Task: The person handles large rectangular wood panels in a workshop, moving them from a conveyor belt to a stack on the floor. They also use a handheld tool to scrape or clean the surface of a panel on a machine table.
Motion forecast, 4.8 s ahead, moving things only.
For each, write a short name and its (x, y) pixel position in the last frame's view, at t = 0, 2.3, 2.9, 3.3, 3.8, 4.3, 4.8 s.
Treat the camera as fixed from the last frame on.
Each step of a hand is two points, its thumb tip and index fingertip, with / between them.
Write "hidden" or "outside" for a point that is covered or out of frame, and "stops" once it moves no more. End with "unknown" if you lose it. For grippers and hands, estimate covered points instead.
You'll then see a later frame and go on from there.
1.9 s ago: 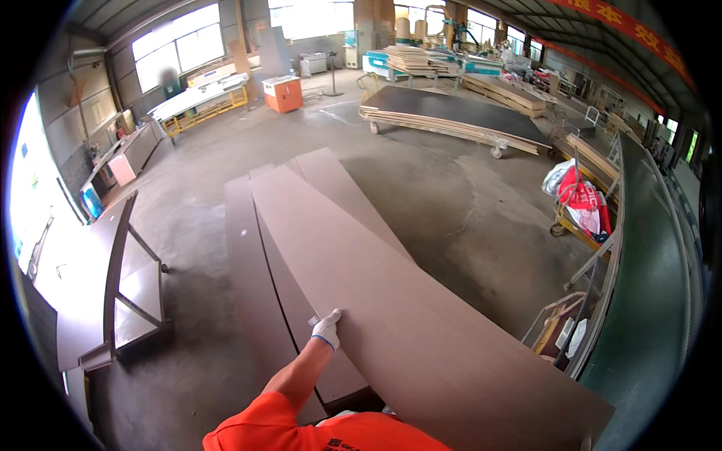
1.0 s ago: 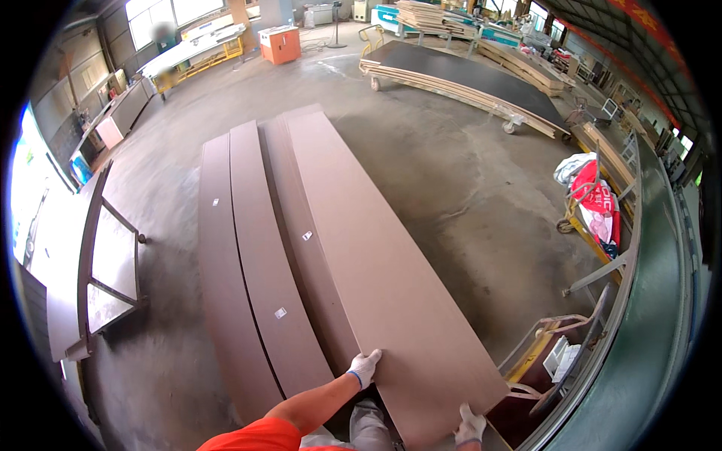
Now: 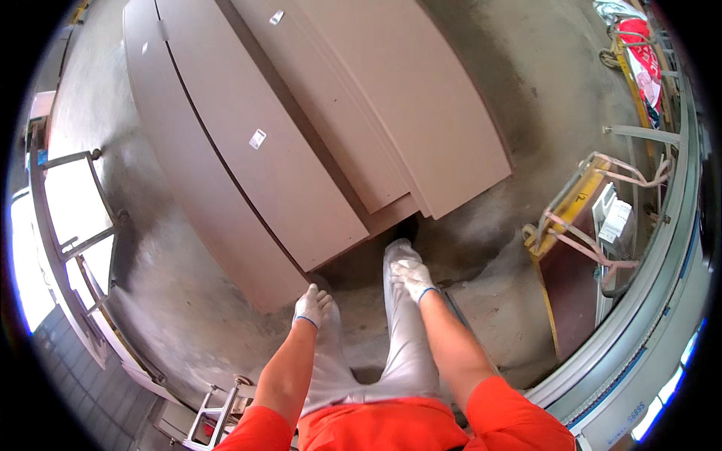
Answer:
long narrow brown panel with label: (231, 96) (276, 131) (260, 110) (190, 7) stops
left hand: (314, 284)/(322, 285) (300, 252)/(305, 258) (325, 247)/(325, 251) (285, 313)/(286, 309) (228, 357)/(232, 355) (106, 298)/(111, 299) (81, 221)/(85, 226)
right hand: (394, 262)/(396, 265) (371, 228)/(365, 233) (396, 227)/(394, 234) (383, 310)/(387, 318) (257, 321)/(264, 319) (186, 328)/(194, 331) (119, 189)/(121, 198)

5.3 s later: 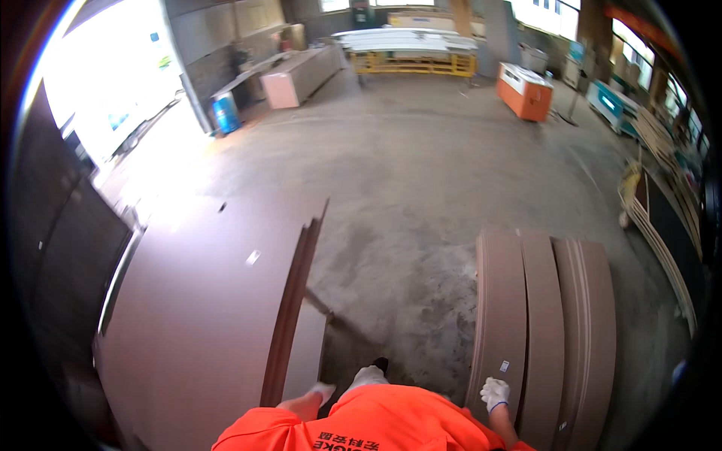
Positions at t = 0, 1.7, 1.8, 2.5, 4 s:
long narrow brown panel with label: (545, 333) (545, 333) (545, 333) (530, 319) (522, 302)
left hand: (333, 388)/(329, 392) (516, 214)/(514, 214) (521, 227)/(519, 225) (532, 238)/(530, 242) (541, 246)/(540, 247)
right hand: (485, 380)/(488, 386) (505, 199)/(499, 205) (510, 210)/(502, 215) (509, 235)/(500, 236) (514, 239)/(505, 241)

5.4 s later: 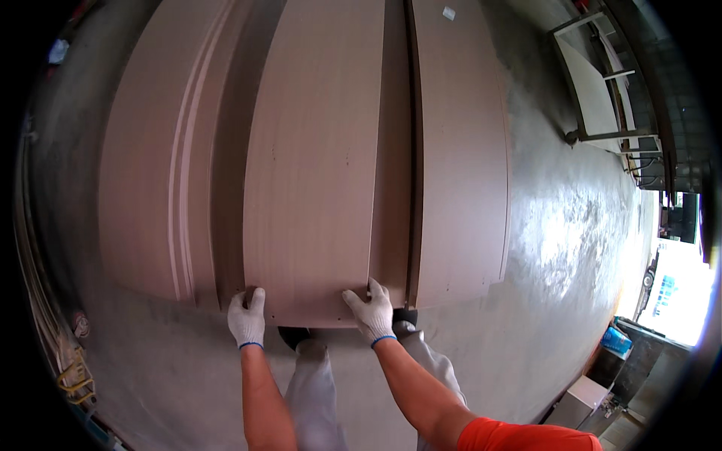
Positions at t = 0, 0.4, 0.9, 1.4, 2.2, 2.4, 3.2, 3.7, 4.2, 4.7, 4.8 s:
long narrow brown panel with label: (322, 107) (315, 75) (325, 93) (311, 67) (319, 23) (319, 23) (319, 23) (319, 23) (319, 23) hidden hidden
left hand: (261, 290)/(251, 290) (257, 281)/(247, 285) (295, 341)/(280, 341) (265, 300)/(257, 304) (344, 389)/(334, 379) (353, 413)/(347, 406) (571, 211)/(558, 220) outside outside outside outside
right hand: (346, 293)/(372, 277) (338, 279)/(356, 266) (368, 322)/(377, 316) (355, 283)/(367, 284) (427, 352)/(430, 344) (522, 367)/(517, 365) (663, 192)/(658, 189) (636, 63)/(634, 64) outside outside outside

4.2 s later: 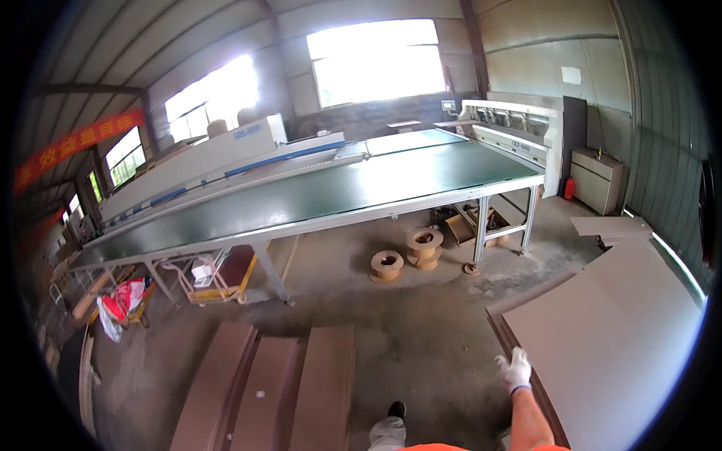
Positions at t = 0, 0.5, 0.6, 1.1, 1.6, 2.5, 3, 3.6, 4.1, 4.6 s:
left hand: outside (359, 275)/(358, 277) (387, 256)/(386, 256) (467, 193)/(461, 188) (510, 175)/(502, 171) (494, 156)/(488, 157) (488, 158)/(484, 158) (456, 135)/(452, 134) (431, 138)/(428, 139) (416, 136)/(413, 137)
right hand: (499, 363)/(517, 354) (548, 296)/(569, 301) (550, 286)/(571, 291) (540, 244)/(545, 255) (567, 285)/(568, 292) (564, 190)/(568, 193) (513, 149)/(514, 152) (507, 162)/(510, 163) (464, 134)/(465, 135) (452, 146)/(454, 147)

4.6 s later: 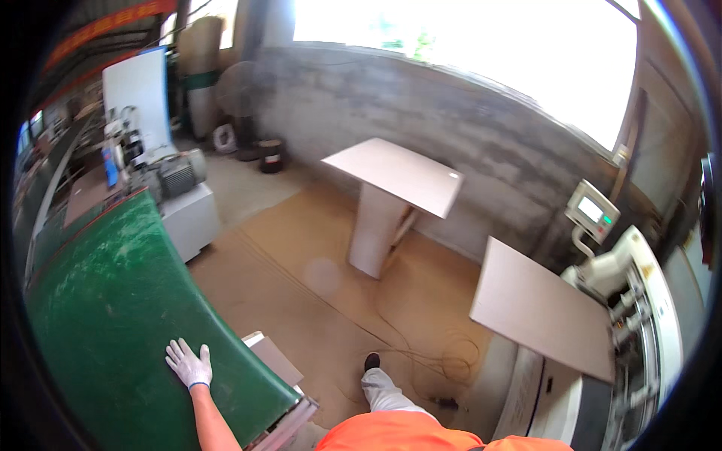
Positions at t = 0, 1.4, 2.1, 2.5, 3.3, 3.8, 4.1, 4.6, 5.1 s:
squarish brown panel with label: (85, 197) (106, 205) (103, 214) (93, 222) (106, 211) (133, 213) (162, 200) (239, 187) (328, 172)
left hand: (204, 348)/(179, 340) (139, 228)/(130, 226) (134, 245)/(122, 246) (112, 252)/(106, 258) (145, 254)/(144, 255) (185, 234)/(183, 238) (169, 282)/(167, 291) (175, 251)/(177, 263) (263, 179)/(261, 185)
right hand: (429, 436)/(435, 438) (245, 232)/(251, 235) (201, 237)/(204, 240) (198, 232)/(201, 234) (166, 240)/(173, 243) (191, 233)/(194, 239) (225, 207)/(227, 213) (297, 186)/(298, 192) (374, 201)/(373, 208)

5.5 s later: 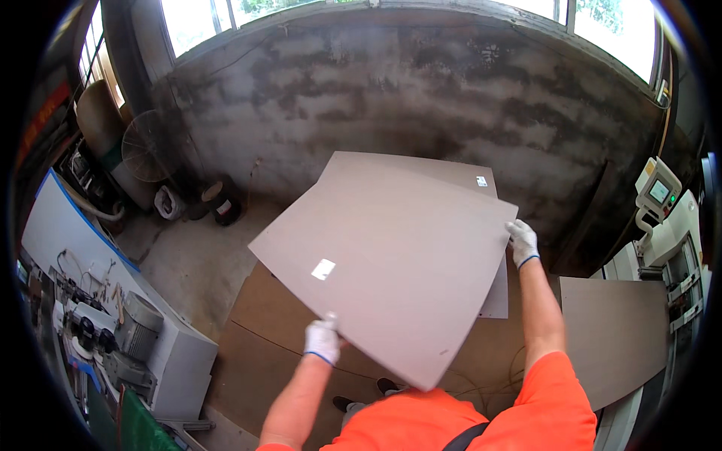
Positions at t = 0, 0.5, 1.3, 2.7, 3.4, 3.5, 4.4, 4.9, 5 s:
squarish brown panel with label: (389, 262) (395, 238) (379, 227) hidden hidden hidden hidden hidden hidden
left hand: (335, 313)/(341, 319) (363, 301)/(366, 307) (301, 363)/(308, 367) outside outside outside outside outside outside
right hand: (506, 228)/(507, 227) (461, 284)/(485, 258) (394, 321)/(399, 289) (243, 359)/(246, 351) (219, 380)/(220, 379) (219, 382)/(220, 381) (134, 396)/(136, 396) (123, 400)/(121, 398) (124, 399)/(119, 396)

